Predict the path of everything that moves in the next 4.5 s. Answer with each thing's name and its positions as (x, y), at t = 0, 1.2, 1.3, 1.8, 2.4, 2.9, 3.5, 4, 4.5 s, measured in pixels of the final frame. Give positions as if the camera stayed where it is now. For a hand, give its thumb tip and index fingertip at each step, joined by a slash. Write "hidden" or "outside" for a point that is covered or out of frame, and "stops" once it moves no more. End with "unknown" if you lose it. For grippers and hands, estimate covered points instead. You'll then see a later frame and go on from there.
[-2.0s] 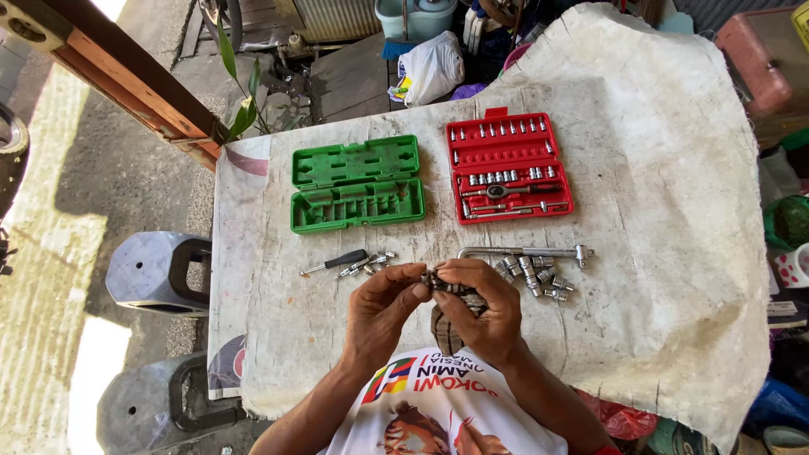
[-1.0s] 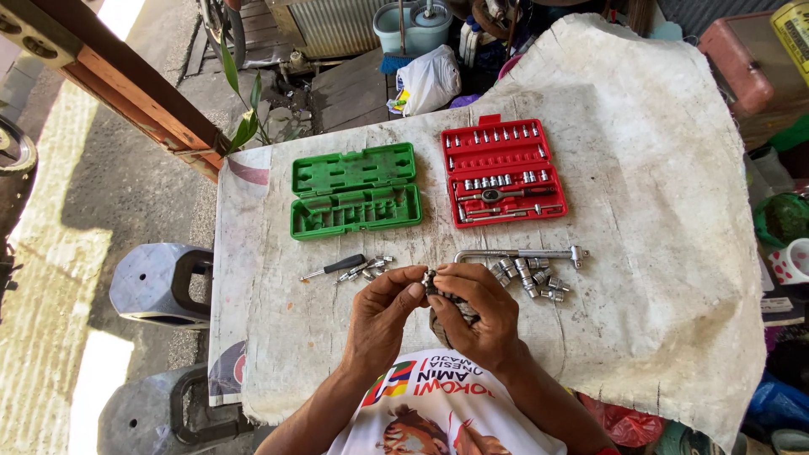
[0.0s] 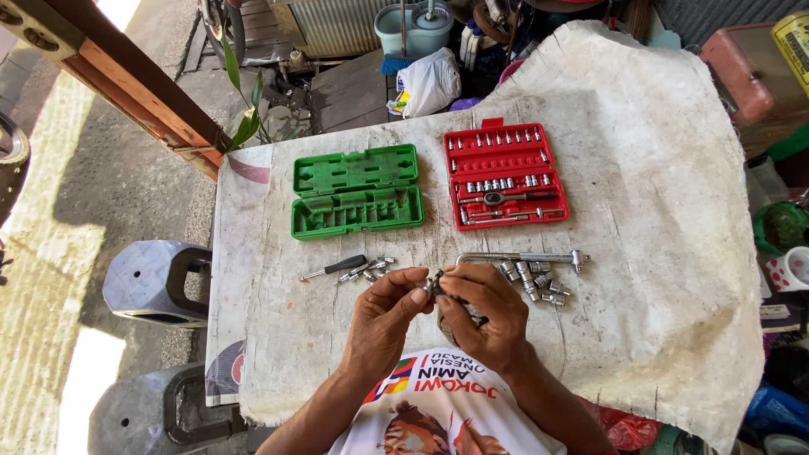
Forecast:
left hand: (417, 295)/(423, 277) (422, 301)/(390, 255) (424, 302)/(394, 260) (422, 304)/(401, 268) (421, 296)/(426, 281) (422, 294)/(431, 278) (416, 291)/(420, 274) (414, 290)/(415, 275) (413, 287)/(413, 268)

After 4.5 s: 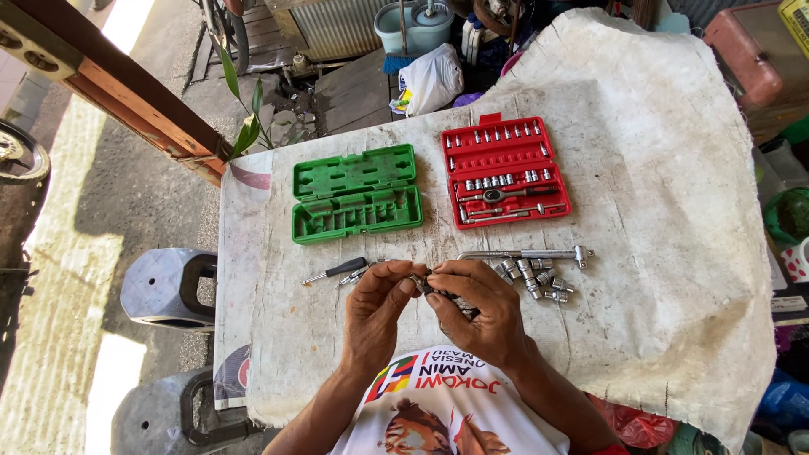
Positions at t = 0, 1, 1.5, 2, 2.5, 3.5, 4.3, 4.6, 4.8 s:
left hand: (408, 286)/(408, 267) (423, 294)/(422, 275) (414, 286)/(420, 270) (415, 288)/(419, 270) (414, 290)/(417, 273) (419, 293)/(398, 259) (413, 287)/(421, 268) (415, 288)/(422, 272) (409, 284)/(418, 269)

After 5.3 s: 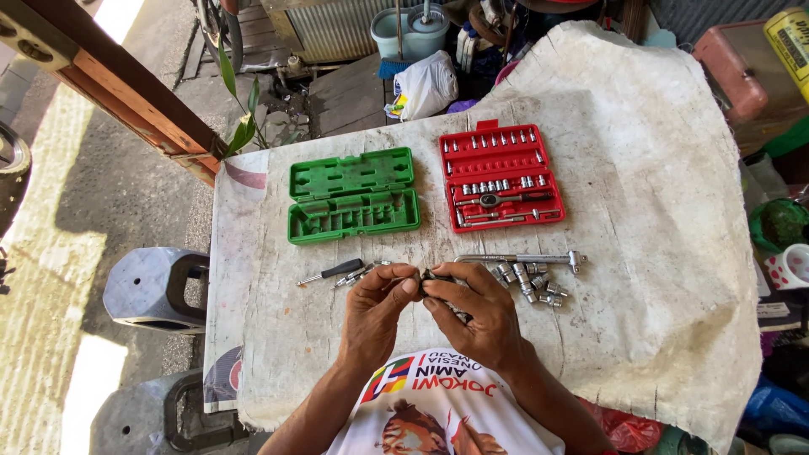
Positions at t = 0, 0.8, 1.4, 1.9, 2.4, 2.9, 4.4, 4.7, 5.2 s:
small chrome socket: (418, 281) (418, 282) (426, 279) (428, 280) (425, 280) (422, 280) (422, 277) (422, 287) (420, 297)
left hand: (407, 286)/(411, 273) (403, 285)/(411, 270) (416, 289)/(421, 277) (416, 288)/(426, 273) (419, 289)/(420, 274) (416, 289)/(422, 270) (408, 279)/(410, 272) (409, 293)/(409, 286) (412, 304)/(414, 289)
right hand: (430, 302)/(429, 285) (435, 296)/(435, 280) (441, 291)/(447, 276) (439, 292)/(443, 276) (438, 296)/(440, 278) (434, 296)/(435, 279) (439, 294)/(442, 278) (436, 301)/(437, 285) (426, 301)/(425, 284)

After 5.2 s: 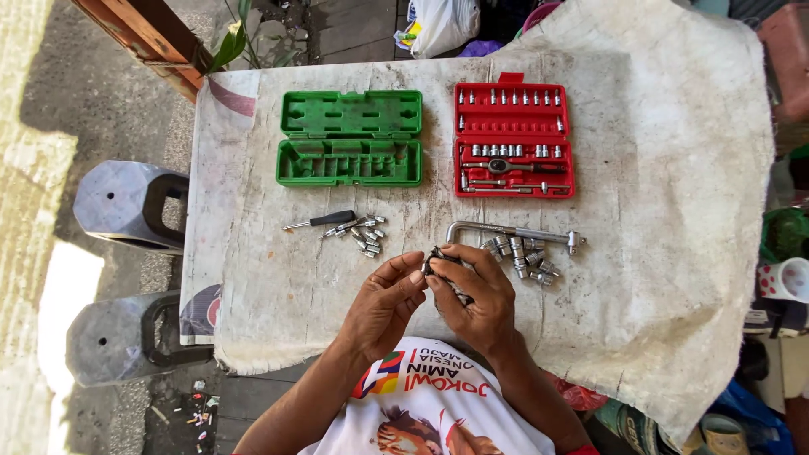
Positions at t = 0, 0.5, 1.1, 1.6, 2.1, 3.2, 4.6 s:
striped cleaning rag: (455, 288) (426, 291) (373, 296) (324, 284) (300, 276) (397, 276) (430, 224)
small chrome socket: (425, 269) (396, 264) (348, 265) (275, 252) (282, 243) (355, 234) hidden
left hand: (416, 276)/(419, 259) (396, 271)/(408, 253) (360, 264)/(376, 248) (321, 261)/(300, 223) (307, 248)/(322, 230) (360, 244)/(367, 234) (553, 172)/(544, 145)
right hand: (434, 278)/(437, 261) (411, 280)/(411, 262) (366, 279)/(365, 262) (326, 266)/(321, 249) (301, 261)/(298, 243) (390, 254)/(395, 232) (571, 185)/(569, 166)

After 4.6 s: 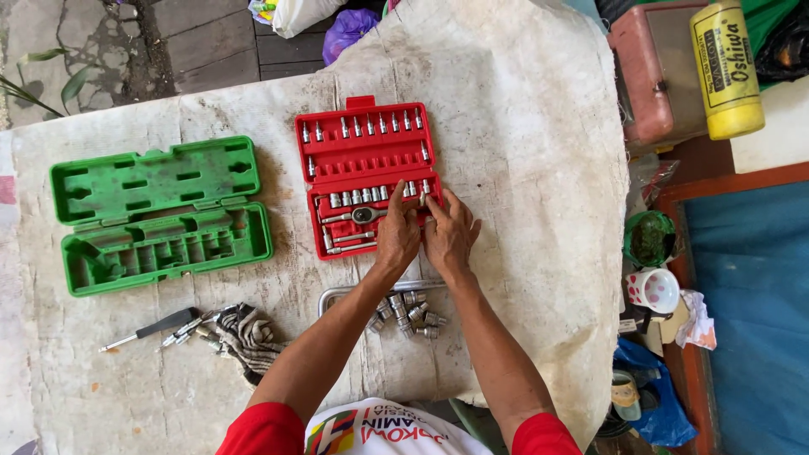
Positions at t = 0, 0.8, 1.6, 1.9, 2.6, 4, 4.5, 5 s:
striped cleaning rag: (249, 339) (249, 339) (249, 339) (249, 339) (249, 339) (217, 357) (202, 367) outside
small chrome socket: hidden hidden hidden hidden hidden hidden (177, 327) (155, 373)
left hand: (411, 211)/(398, 181) (411, 210)/(394, 174) (420, 213)/(403, 177) (420, 215)/(404, 179) (400, 224)/(399, 208) (178, 329)/(167, 310) (174, 337)/(159, 313) (141, 375)/(152, 355)
right hand: (431, 222)/(428, 200) (435, 216)/(431, 193) (429, 217)/(429, 193) (431, 218)/(432, 192) (424, 224)/(423, 202) (245, 339)/(232, 311) (232, 350)/(221, 331) (118, 436)/(99, 414)

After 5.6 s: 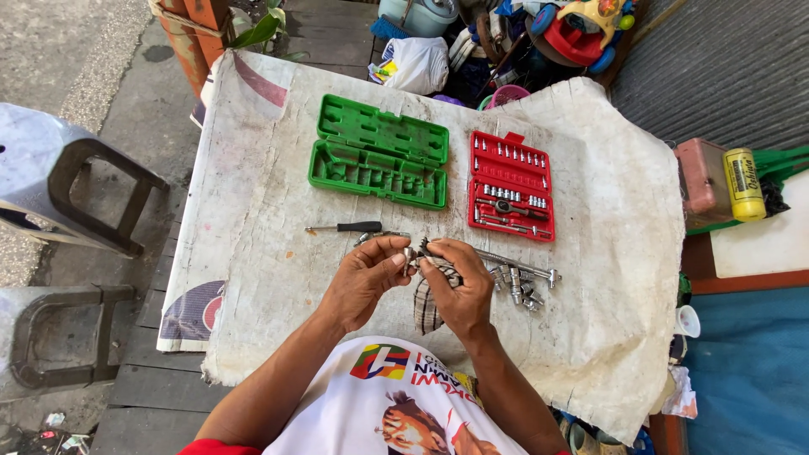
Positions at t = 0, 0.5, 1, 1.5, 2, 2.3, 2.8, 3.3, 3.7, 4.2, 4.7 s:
striped cleaning rag: (432, 289) (442, 297) (442, 308) (442, 308) (442, 305) (439, 307) (450, 309) (446, 308) (445, 324) (445, 315) (440, 309)
small chrome socket: (408, 257) (412, 260) (423, 262) (423, 262) (426, 264) (426, 266) (422, 266) (421, 272) (428, 280) (426, 266) (427, 266)
left hand: (398, 257)/(407, 243) (401, 260)/(413, 246) (413, 275)/(421, 252) (411, 274)/(422, 252) (419, 281)/(426, 258) (413, 276)/(425, 261) (408, 277)/(396, 234) (410, 280)/(399, 241) (407, 278)/(399, 232) (418, 283)/(421, 252) (417, 280)/(426, 252)
right hand: (425, 264)/(431, 247) (437, 271)/(446, 251) (434, 280)/(443, 259) (435, 281)/(443, 263) (434, 279)/(444, 259) (433, 282)/(443, 262) (447, 281)/(456, 259) (430, 291)/(437, 267) (442, 294)/(444, 269) (453, 282)/(459, 260) (435, 284)/(445, 262)

